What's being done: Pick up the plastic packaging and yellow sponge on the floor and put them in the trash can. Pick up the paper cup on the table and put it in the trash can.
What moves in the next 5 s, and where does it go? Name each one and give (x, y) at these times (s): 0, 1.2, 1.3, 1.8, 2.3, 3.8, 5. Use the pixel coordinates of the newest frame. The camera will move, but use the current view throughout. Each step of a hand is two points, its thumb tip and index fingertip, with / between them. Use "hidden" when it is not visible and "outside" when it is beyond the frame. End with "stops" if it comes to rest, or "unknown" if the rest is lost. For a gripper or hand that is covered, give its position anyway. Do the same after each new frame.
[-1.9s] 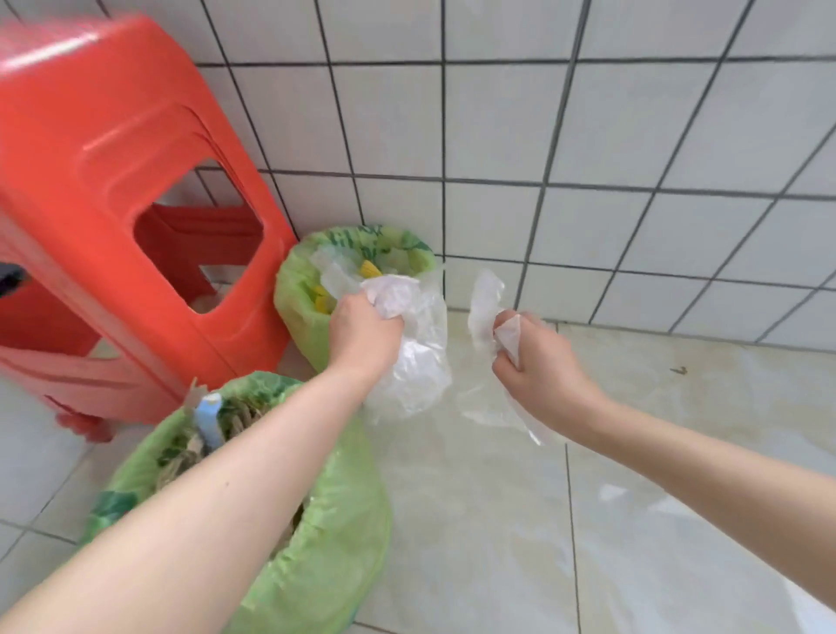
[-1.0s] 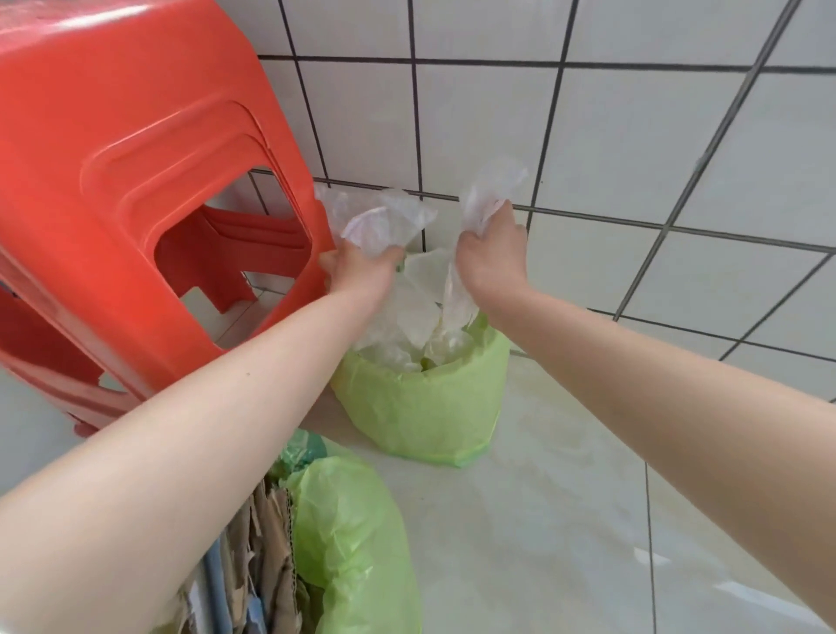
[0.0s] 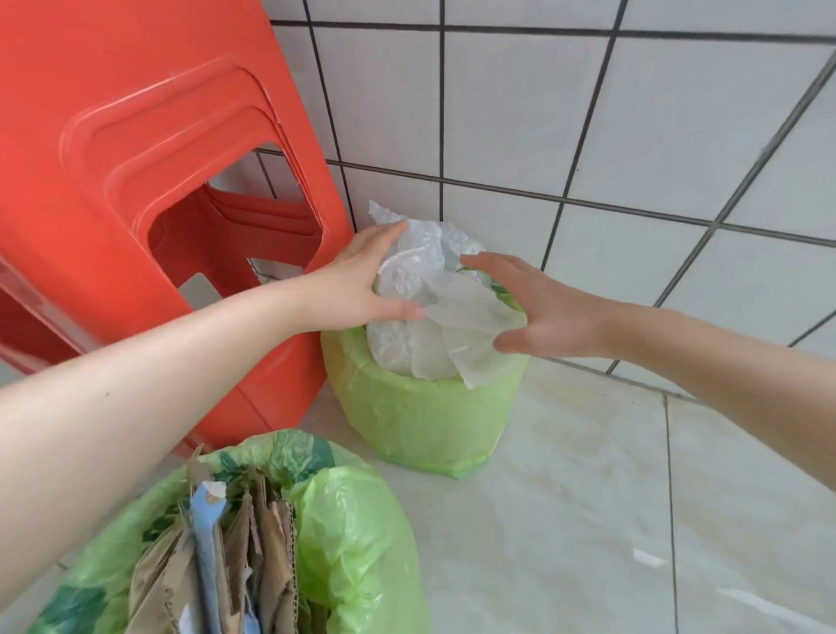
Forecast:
crumpled translucent plastic bag: (406, 281) (403, 315) (402, 296) hidden hidden hidden hidden
clear plastic wrapper: (464, 327) (443, 343) (434, 339) stops
left hand: (425, 315)/(406, 222) (423, 372)/(405, 344) (418, 361)/(407, 336) unknown
right hand: (492, 342)/(462, 254) (473, 350)/(456, 316) (485, 342)/(471, 313) unknown

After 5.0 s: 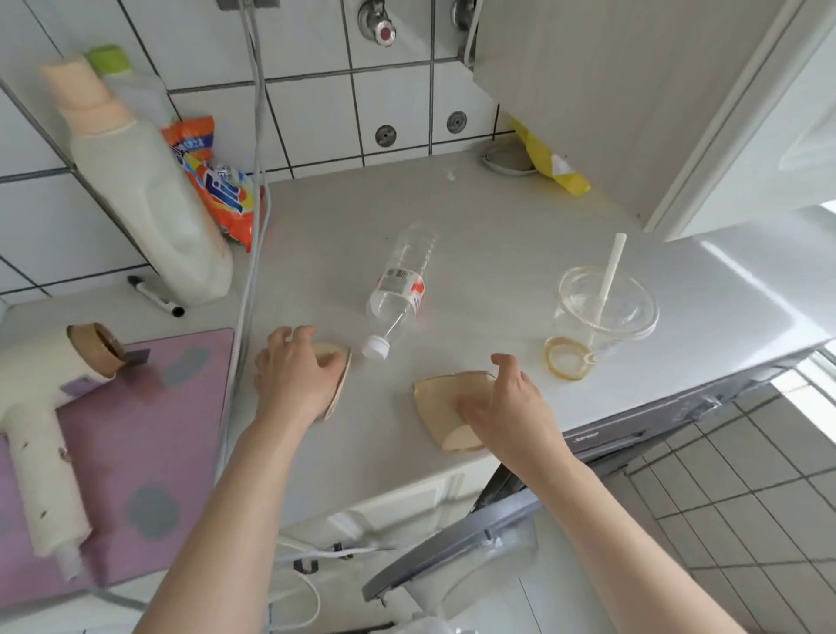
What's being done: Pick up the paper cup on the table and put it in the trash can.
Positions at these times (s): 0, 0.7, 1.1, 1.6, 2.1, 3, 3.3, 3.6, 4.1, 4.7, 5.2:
crushed brown paper cup: (324, 376) (376, 407) (572, 444) outside outside outside outside outside outside stops
crushed brown paper cup: (453, 409) (471, 394) (638, 495) outside hidden outside outside outside outside stops
left hand: (335, 354)/(309, 329) (386, 372)/(354, 392) (549, 406)/(534, 405) outside outside outside outside outside outside outside outside
right hand: (468, 397)/(494, 354) (485, 382)/(490, 384) (652, 499)/(646, 488) outside unknown

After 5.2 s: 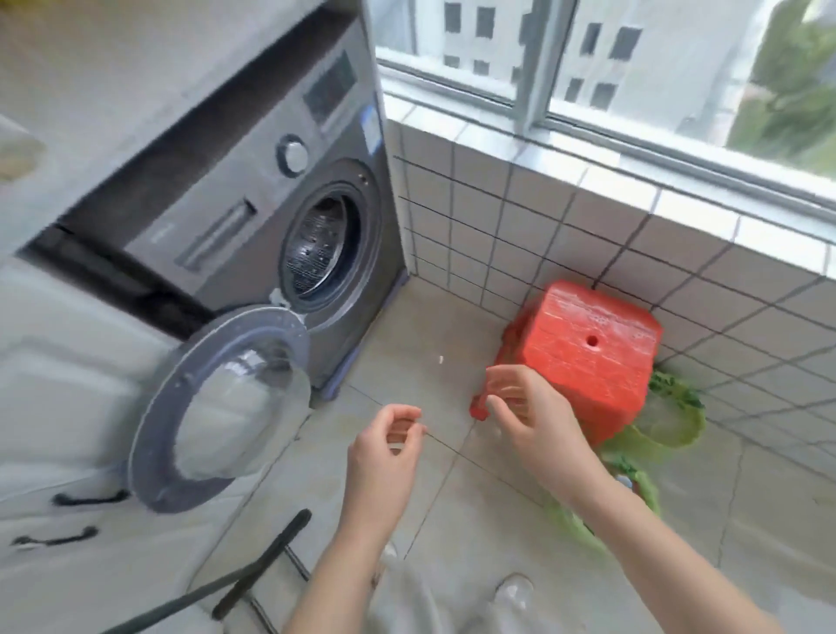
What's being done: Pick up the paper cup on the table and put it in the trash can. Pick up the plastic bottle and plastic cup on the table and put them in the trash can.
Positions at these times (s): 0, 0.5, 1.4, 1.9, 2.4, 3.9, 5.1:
clear plastic bottle with red label: hidden outside outside outside outside (827, 434) (675, 388)
clear plastic cup with straw: hidden outside outside outside outside outside (678, 398)
left hand: (418, 428)/(423, 419) outside outside outside outside (775, 455)/(714, 419) (663, 399)/(641, 383)
right hand: (491, 398)/(487, 374) (72, 283)/(60, 255) outside outside outside outside (674, 417)/(697, 424)

